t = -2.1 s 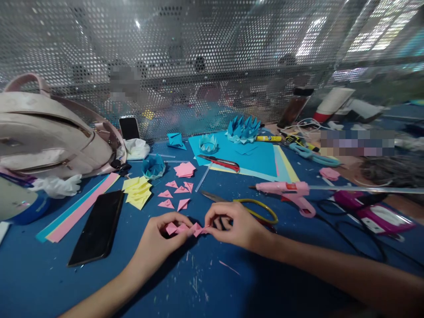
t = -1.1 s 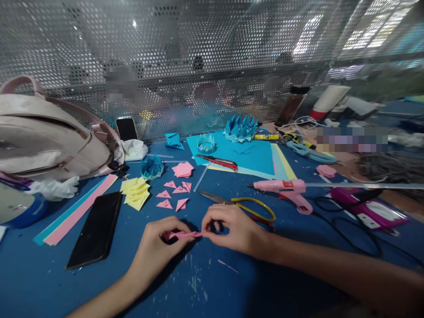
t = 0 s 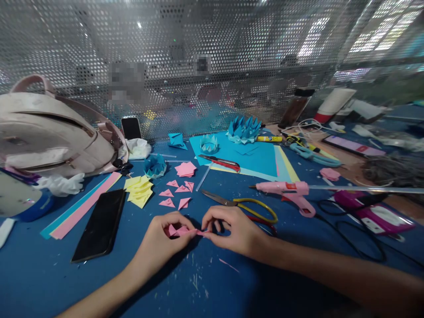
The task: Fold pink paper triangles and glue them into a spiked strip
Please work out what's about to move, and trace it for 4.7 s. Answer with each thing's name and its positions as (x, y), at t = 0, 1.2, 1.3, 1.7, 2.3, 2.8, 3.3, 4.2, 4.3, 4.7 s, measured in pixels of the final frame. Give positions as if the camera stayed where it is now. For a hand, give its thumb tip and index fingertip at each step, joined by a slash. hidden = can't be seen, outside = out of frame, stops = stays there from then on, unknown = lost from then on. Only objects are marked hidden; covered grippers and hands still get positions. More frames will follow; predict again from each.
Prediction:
pink spiked paper strip: (185, 231) (188, 233) (188, 233) (189, 235) (198, 241) (199, 240) (201, 235) (199, 238) stops
left hand: (196, 229)/(195, 234) (196, 233)/(194, 238) (197, 233)/(194, 238) (198, 236)/(196, 239) (191, 245)/(198, 244) (201, 276)/(200, 250) (200, 275)/(202, 249) (189, 256)/(202, 253) (189, 256)/(200, 254) (189, 256)/(199, 256)
right hand: (206, 233)/(205, 232) (199, 240)/(202, 240) (200, 240)/(203, 240) (200, 240)/(204, 241) (207, 237)/(211, 240) (206, 244)/(210, 242) (206, 238)/(202, 237) (205, 239)/(205, 239) (206, 240)/(205, 238) (204, 248)/(205, 246)

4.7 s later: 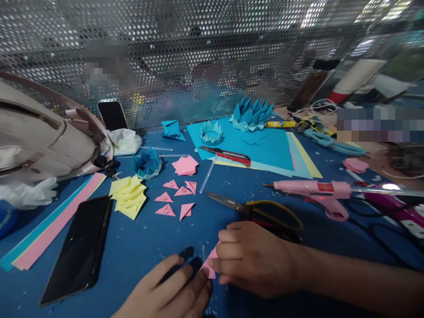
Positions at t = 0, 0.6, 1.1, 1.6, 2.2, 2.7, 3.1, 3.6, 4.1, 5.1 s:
pink spiked paper strip: (209, 265) (209, 268) (210, 267) (210, 267) (203, 278) (203, 277) (205, 280) (206, 279) (210, 283) outside
left hand: (199, 300)/(210, 287) (212, 317)/(212, 288) (214, 317)/(213, 287) (210, 317)/(211, 289) (196, 282)/(202, 276) (202, 279)/(201, 272) (202, 282)/(204, 274) (200, 282)/(204, 272) (201, 287)/(207, 278) outside/(210, 264)
right hand: (217, 280)/(218, 271) (217, 285)/(222, 275) (219, 276)/(228, 272) (219, 271)/(221, 267) (223, 259)/(217, 256) (217, 256)/(216, 247) (215, 260)/(218, 254) (217, 237)/(223, 247) (273, 173)/(271, 194) (229, 270)/(230, 271)

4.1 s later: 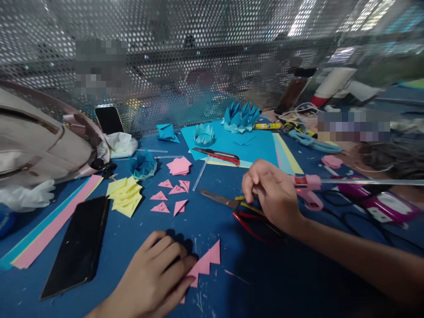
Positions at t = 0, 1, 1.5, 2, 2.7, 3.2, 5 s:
pink spiked paper strip: (200, 267) (201, 300) (184, 264) (180, 226) (183, 243) (187, 254) (177, 244)
pink hot glue gun: (306, 185) (306, 185) (306, 185) (306, 185) (306, 185) (306, 185) (296, 185)
left hand: (192, 270)/(198, 263) (186, 297)/(200, 250) (207, 268)/(218, 269) (194, 238)/(191, 217) (195, 247)/(198, 256) (194, 252)/(201, 260) (177, 243)/(180, 246)
right hand: (252, 167)/(251, 186) (217, 253)/(218, 255) (212, 250)/(216, 251) (206, 225)/(209, 226) (217, 241)/(206, 234) (210, 252)/(205, 243) (294, 199)/(291, 195)

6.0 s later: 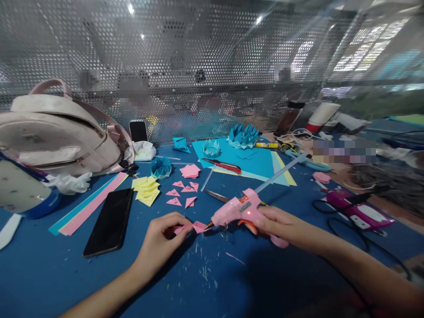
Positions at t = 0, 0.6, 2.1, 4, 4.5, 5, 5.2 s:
pink spiked paper strip: (190, 228) (192, 226) (190, 223) (192, 223) (196, 229) (195, 235) (195, 233)
pink hot glue gun: (242, 209) (248, 206) (251, 208) (305, 193) stops
right hand: (249, 217)/(253, 234) (254, 216)/(261, 230) (258, 216)/(258, 231) (306, 204)/(302, 203) (267, 217)/(251, 213) (190, 199)/(189, 202) (199, 197)/(194, 196)

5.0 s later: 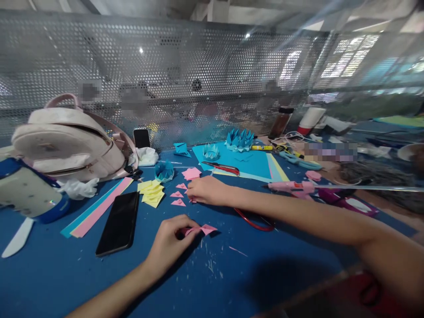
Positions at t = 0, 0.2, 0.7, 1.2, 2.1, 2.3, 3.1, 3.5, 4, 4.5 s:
pink spiked paper strip: (200, 231) (200, 229) (201, 226) (201, 226) (199, 221) (198, 221) (199, 218) (200, 219) (201, 220) (203, 222)
folded pink paper triangle: (192, 200) (197, 196) (211, 199) (209, 201) (216, 214) (214, 214) (213, 214) (212, 217) (211, 218) (211, 220)
left hand: (199, 228)/(202, 233) (198, 226)/(202, 232) (200, 224)/(202, 231) (199, 224)/(201, 232) (200, 220)/(201, 225) (202, 223)/(203, 224) (202, 220)/(199, 226) (202, 218)/(201, 222) (201, 217)/(199, 224) (199, 220)/(200, 224)
right hand: (194, 199)/(193, 202) (202, 196)/(198, 196) (217, 197)/(211, 203) (207, 200)/(208, 204) (216, 214)/(216, 214) (214, 213)/(215, 214) (213, 215)/(215, 215) (211, 216)/(214, 217) (209, 220)/(215, 220) (211, 218)/(213, 220)

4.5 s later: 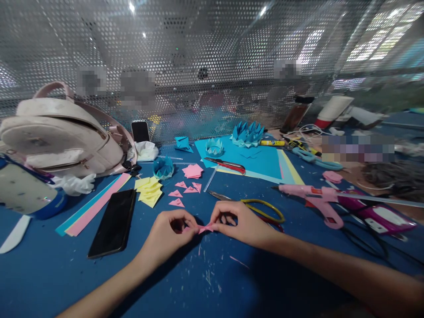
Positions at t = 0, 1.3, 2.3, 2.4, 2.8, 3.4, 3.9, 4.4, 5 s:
pink spiked paper strip: (201, 229) (202, 234) (206, 235) (206, 236) (207, 239) (206, 237) (206, 236) (208, 238) (206, 241)
folded pink paper triangle: (210, 228) (209, 232) (212, 235) (212, 236) (211, 237) (212, 234) (212, 233) (212, 235) (211, 239)
scissors with red and yellow handles: (242, 205) (242, 205) (242, 205) (242, 205) (242, 205) hidden hidden (241, 206) (214, 193)
left hand: (197, 227)/(198, 231) (199, 231)/(201, 237) (199, 241)/(204, 239) (199, 246)/(205, 241) (205, 250)/(207, 247) (218, 273)/(210, 253) (218, 276)/(211, 255) (219, 282)/(215, 253) (214, 285)/(213, 255)
right hand: (210, 226)/(212, 228) (205, 233)/(212, 233) (213, 235)/(216, 238) (213, 237)/(218, 240) (213, 236)/(221, 241) (214, 241)/(218, 241) (216, 242)/(217, 240) (248, 214)/(259, 211) (220, 210)/(217, 202)

